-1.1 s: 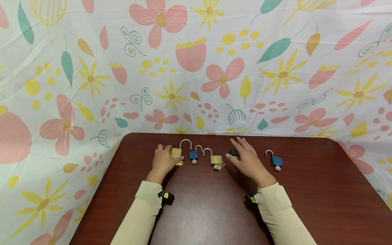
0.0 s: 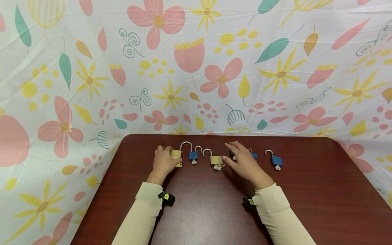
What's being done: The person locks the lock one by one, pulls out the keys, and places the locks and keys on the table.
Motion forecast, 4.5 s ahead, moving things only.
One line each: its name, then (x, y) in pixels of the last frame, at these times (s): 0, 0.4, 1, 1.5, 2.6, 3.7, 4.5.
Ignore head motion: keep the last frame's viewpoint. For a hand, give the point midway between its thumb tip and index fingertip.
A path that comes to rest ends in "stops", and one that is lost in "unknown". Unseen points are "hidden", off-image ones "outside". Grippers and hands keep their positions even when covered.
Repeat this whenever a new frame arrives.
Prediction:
large brass padlock: (176, 154) (176, 152) (185, 144) (199, 150) (214, 168) (213, 169) (222, 165)
key with yellow tag: (179, 165) (178, 163) (183, 163) (194, 166) (204, 185) (206, 186) (211, 179)
left hand: (183, 153) (183, 151) (192, 144) (205, 149) (221, 169) (226, 167) (235, 161)
right hand: (231, 150) (231, 151) (228, 147) (227, 142) (230, 145) (227, 146) (235, 138)

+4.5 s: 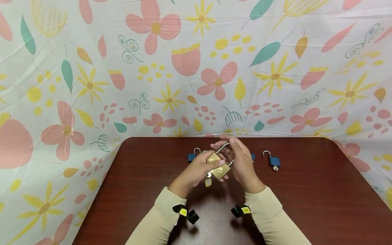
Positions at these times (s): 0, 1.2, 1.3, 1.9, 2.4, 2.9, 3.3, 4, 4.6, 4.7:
large brass padlock: (219, 165) (214, 166) (213, 166) (216, 165) (216, 165) (216, 161) (211, 153) (202, 148) stops
key with yellow tag: (208, 179) (201, 180) (202, 180) (206, 179) (206, 179) (207, 178) (206, 170) (208, 168) (207, 159) (207, 159)
left hand: (232, 161) (228, 163) (228, 163) (229, 163) (229, 161) (227, 157) (220, 151) (208, 143) (203, 143) (204, 143)
right hand: (231, 138) (226, 146) (224, 147) (224, 143) (229, 138) (231, 137) (226, 142) (215, 150) (211, 159) (212, 159)

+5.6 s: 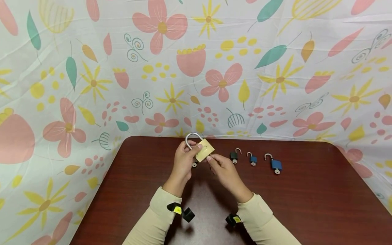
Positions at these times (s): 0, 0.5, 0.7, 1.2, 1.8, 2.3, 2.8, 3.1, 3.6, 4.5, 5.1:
large brass padlock: (203, 149) (202, 148) (199, 146) (191, 146) (183, 150) (179, 153) stops
key with yellow tag: (209, 159) (209, 158) (209, 157) (225, 159) (253, 177) (256, 185) (254, 188) (252, 189) (258, 196) (255, 192) (255, 192)
left hand: (205, 144) (203, 143) (200, 141) (194, 139) (185, 141) (183, 148) (183, 148) (180, 148) (179, 148) (193, 153) (202, 158)
right hand: (213, 161) (213, 160) (214, 159) (229, 158) (251, 169) (258, 183) (256, 188) (256, 188) (257, 188) (251, 170) (236, 163)

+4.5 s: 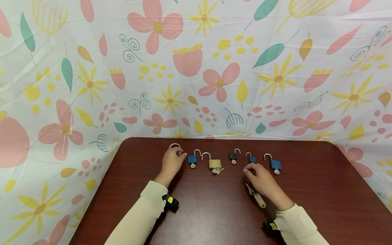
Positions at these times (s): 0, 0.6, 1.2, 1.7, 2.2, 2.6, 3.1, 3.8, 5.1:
blue padlock: (192, 159) (193, 158) (193, 158) (194, 156) (205, 156) (210, 159) stops
left hand: (192, 153) (201, 158) (201, 159) (202, 156) (214, 156) (219, 160) (220, 162) stops
right hand: (250, 171) (235, 163) (228, 157) (224, 158) (225, 150) (225, 153) stops

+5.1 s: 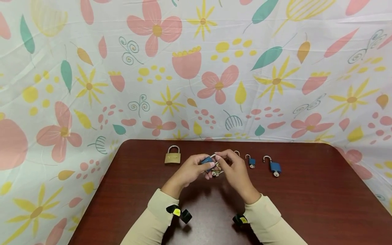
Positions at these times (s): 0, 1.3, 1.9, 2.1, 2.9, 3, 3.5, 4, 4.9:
blue padlock: (208, 161) (208, 153) (208, 153) (208, 153) (202, 150) (200, 148) (190, 144) (176, 145) (157, 156)
small silver key: hidden (213, 160) (212, 160) (213, 160) (209, 157) (210, 157) (222, 148) (243, 153) (259, 180)
left hand: (221, 164) (214, 152) (214, 152) (214, 152) (208, 147) (206, 146) (197, 142) (182, 143) (161, 152)
right hand: (221, 156) (221, 158) (220, 159) (220, 159) (217, 156) (217, 156) (230, 151) (250, 155) (265, 181)

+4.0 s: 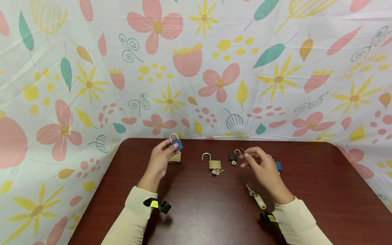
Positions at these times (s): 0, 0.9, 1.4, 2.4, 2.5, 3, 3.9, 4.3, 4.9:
blue padlock: (177, 144) (157, 155) stops
small silver key: (244, 152) (260, 179) (261, 187) (260, 188) (261, 188) (262, 191) hidden hidden hidden
left hand: (183, 142) (161, 151) (162, 153) (161, 154) (161, 154) (159, 151) (201, 160) (210, 162) (216, 165)
right hand: (251, 154) (266, 180) (267, 188) (268, 189) (268, 189) (264, 181) (234, 168) (227, 165) (224, 165)

